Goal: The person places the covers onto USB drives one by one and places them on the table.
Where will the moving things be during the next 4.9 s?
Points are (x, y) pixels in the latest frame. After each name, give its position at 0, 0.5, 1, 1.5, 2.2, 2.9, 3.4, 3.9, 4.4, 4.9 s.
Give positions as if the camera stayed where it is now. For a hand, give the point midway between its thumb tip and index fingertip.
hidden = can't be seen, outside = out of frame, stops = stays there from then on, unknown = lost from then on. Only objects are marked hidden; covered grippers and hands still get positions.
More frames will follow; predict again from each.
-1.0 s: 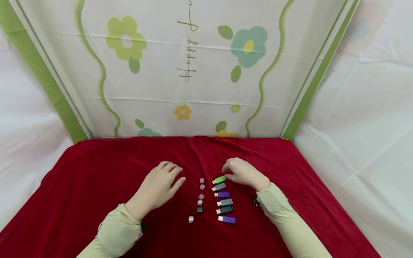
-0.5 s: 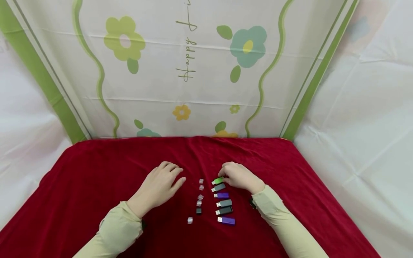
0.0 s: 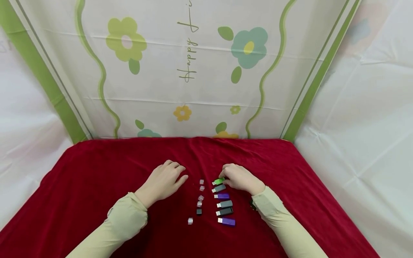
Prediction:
green USB drive: (219, 181) (219, 181) (220, 178) (220, 179) (221, 172) (220, 163) (221, 163) (222, 161) (220, 161) (218, 161)
clear USB cap: (202, 182) (202, 182) (202, 182) (202, 182) hidden hidden (201, 176) (194, 168) stops
left hand: (185, 175) (188, 178) (196, 180) (202, 182) (202, 184) (202, 186) (201, 180) (198, 171) (196, 169) (195, 169)
right hand: (222, 184) (225, 184) (225, 182) (224, 183) (225, 176) (223, 167) (225, 167) (226, 164) (224, 165) (222, 165)

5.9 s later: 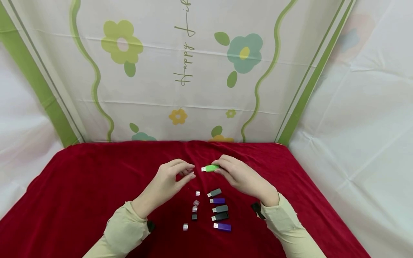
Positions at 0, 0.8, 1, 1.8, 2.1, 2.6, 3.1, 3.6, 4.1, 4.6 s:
green USB drive: (209, 168) (205, 172) (205, 171) (202, 173) (203, 175) (202, 175) (202, 176) (204, 175) (212, 176) (212, 180)
clear USB cap: (192, 171) (195, 173) (196, 174) (195, 175) (195, 176) (195, 176) (196, 177) (198, 176) (207, 177) (208, 181)
right hand: (214, 173) (208, 177) (209, 176) (206, 178) (205, 179) (205, 180) (207, 182) (208, 181) (218, 181) (219, 184)

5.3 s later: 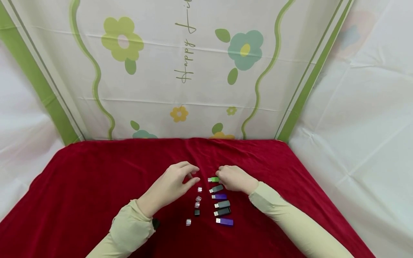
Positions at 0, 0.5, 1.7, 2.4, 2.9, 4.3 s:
gray USB drive: (216, 188) (216, 188) (214, 186) (213, 177) (214, 168) (219, 167)
left hand: (198, 179) (198, 182) (199, 184) (197, 183) (197, 182) (201, 188)
right hand: (222, 182) (218, 187) (217, 189) (216, 183) (215, 174) (218, 173)

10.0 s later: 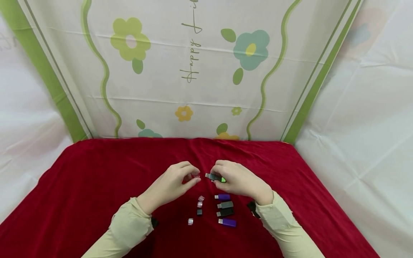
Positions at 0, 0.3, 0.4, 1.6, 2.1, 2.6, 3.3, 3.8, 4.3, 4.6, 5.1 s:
gray USB drive: (213, 177) (212, 177) (211, 177) (207, 181) (206, 179) (205, 179) (205, 179) (204, 177) (203, 177) (203, 178) (207, 179)
right hand: (215, 182) (214, 183) (214, 183) (208, 185) (207, 184) (206, 182) (207, 182) (206, 182) (206, 182) (205, 182) (211, 183)

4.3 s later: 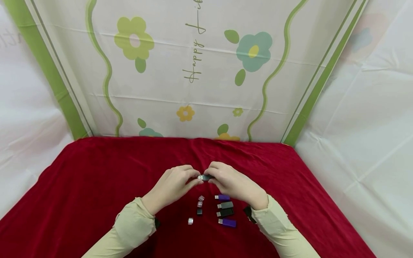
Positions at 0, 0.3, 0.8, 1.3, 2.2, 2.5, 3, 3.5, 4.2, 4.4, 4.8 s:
gray USB drive: (205, 177) (205, 178) (209, 179) (216, 178) (218, 185) (217, 185) (217, 186) (217, 186) hidden hidden hidden
clear USB cap: (200, 177) (200, 178) (205, 179) (212, 179) (213, 186) stops
right hand: (208, 182) (207, 182) (212, 183) (219, 183) (224, 188) (224, 188) (224, 188) (226, 195) (226, 197) stops

